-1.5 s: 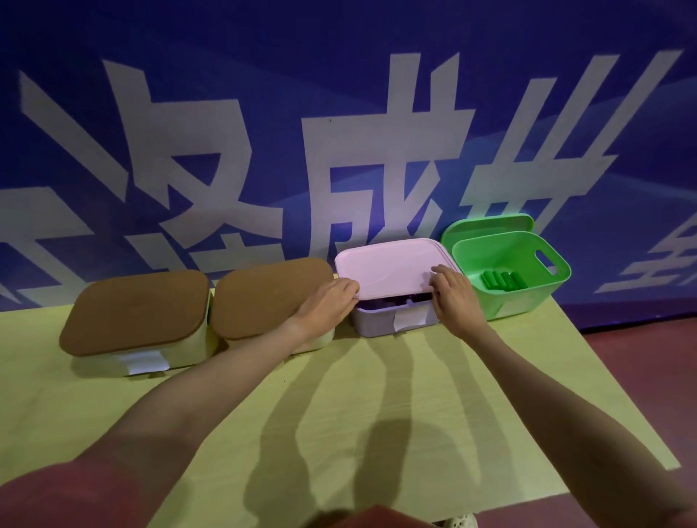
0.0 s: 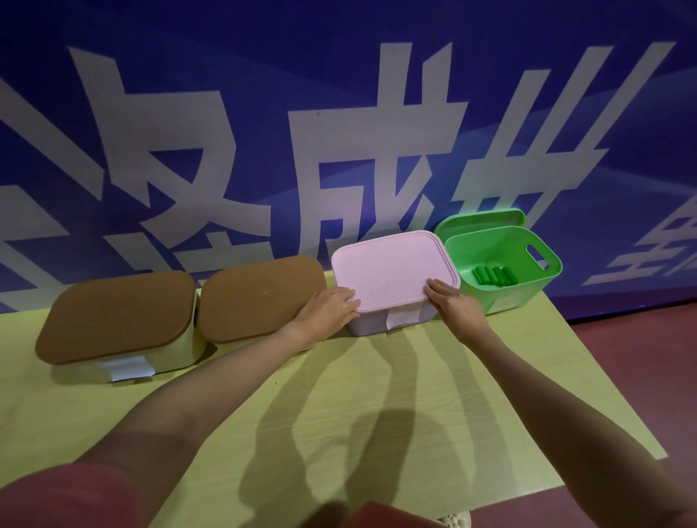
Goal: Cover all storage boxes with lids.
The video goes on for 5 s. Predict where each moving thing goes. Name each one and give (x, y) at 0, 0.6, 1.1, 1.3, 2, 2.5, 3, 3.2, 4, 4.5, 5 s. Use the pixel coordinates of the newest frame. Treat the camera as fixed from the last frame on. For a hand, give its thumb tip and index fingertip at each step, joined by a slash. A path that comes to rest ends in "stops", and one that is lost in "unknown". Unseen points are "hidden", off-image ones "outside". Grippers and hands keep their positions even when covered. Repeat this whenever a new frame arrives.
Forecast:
green plastic lid: (479, 221) (479, 221) (479, 221) (479, 221) (479, 221) (489, 220) (494, 222) (491, 220) (513, 245) (504, 255) (504, 257)
left hand: (353, 312)/(351, 305) (329, 309)/(337, 309) (360, 310)/(345, 301) (362, 308)/(357, 288) (397, 271)/(389, 257) (455, 220)/(446, 221) (462, 224)/(451, 231) (460, 215)/(449, 221) (474, 286)/(488, 271) (469, 290)/(480, 277) (471, 293)/(480, 280)
right hand: (436, 305)/(427, 291) (443, 305)/(427, 292) (431, 278)/(441, 259) (429, 277)/(443, 260) (455, 256)/(467, 242) (499, 228)/(513, 218) (505, 231)/(514, 223) (509, 217)/(521, 213) (535, 252)/(557, 252) (530, 259)/(561, 259) (530, 260)/(548, 254)

